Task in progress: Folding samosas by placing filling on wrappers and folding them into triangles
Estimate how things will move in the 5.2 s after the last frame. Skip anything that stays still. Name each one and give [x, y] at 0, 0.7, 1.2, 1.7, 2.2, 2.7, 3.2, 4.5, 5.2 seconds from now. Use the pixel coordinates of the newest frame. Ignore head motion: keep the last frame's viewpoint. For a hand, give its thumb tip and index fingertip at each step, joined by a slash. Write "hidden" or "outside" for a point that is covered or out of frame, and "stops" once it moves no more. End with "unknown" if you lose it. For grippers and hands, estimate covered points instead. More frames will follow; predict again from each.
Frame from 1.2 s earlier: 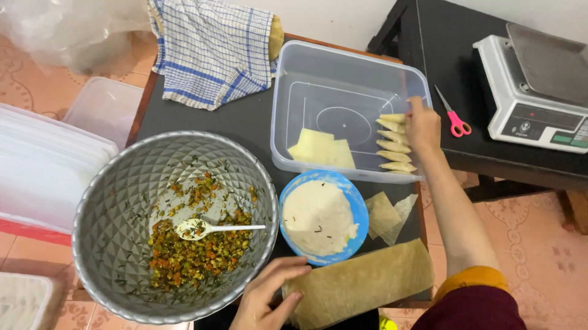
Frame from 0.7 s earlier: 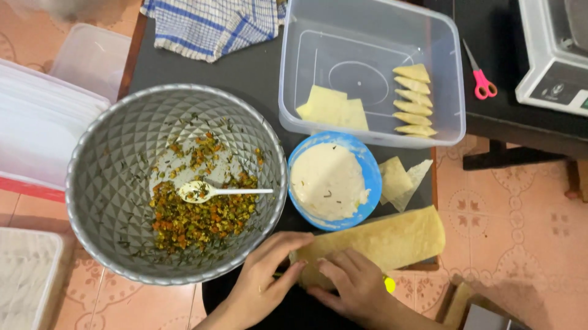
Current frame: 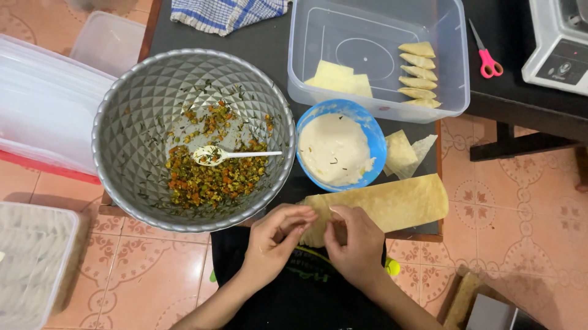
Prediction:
thin pastry wrapper sheet: [377, 208] outside [415, 248] [402, 228] [407, 234] [392, 208] [386, 201] [371, 224] [345, 196]
left hand: [304, 232]/[312, 211] [336, 247]/[336, 222] [385, 247]/[413, 222] [367, 230]/[376, 219] [393, 230]/[401, 198] [361, 213]/[370, 186] [343, 213]/[359, 184] [331, 214]/[297, 163] [324, 191]/[345, 172]
right hand: [330, 225]/[336, 207] outside [455, 229]/[476, 192] [431, 192]/[455, 159] [435, 204]/[467, 121] [418, 250]/[414, 118] [384, 201]/[448, 120] [398, 230]/[365, 156] [381, 253]/[376, 185]

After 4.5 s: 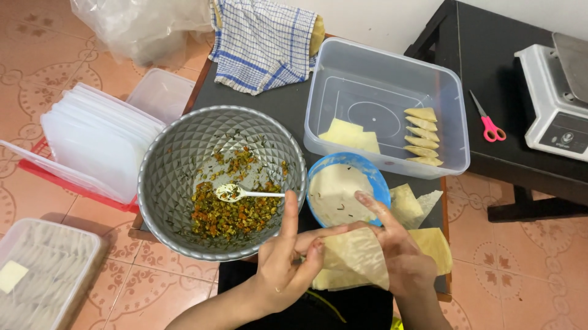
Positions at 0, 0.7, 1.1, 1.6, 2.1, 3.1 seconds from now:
thin pastry wrapper sheet: [354, 255] [334, 229] [336, 236] [296, 268] [155, 231] [175, 220]
white plastic spoon: [244, 193] [244, 193] [244, 193] [244, 193] [253, 152] [246, 217]
left hand: [321, 244]/[292, 195] [316, 223]/[336, 208] [317, 222]/[328, 217] [266, 283]/[295, 241] [154, 259]/[129, 225] [173, 244]/[154, 213]
right hand: [382, 266]/[357, 197] [365, 287]/[367, 224] [356, 233]/[385, 205] [317, 215]/[303, 160] [261, 149]/[256, 144] [260, 213]/[249, 204]

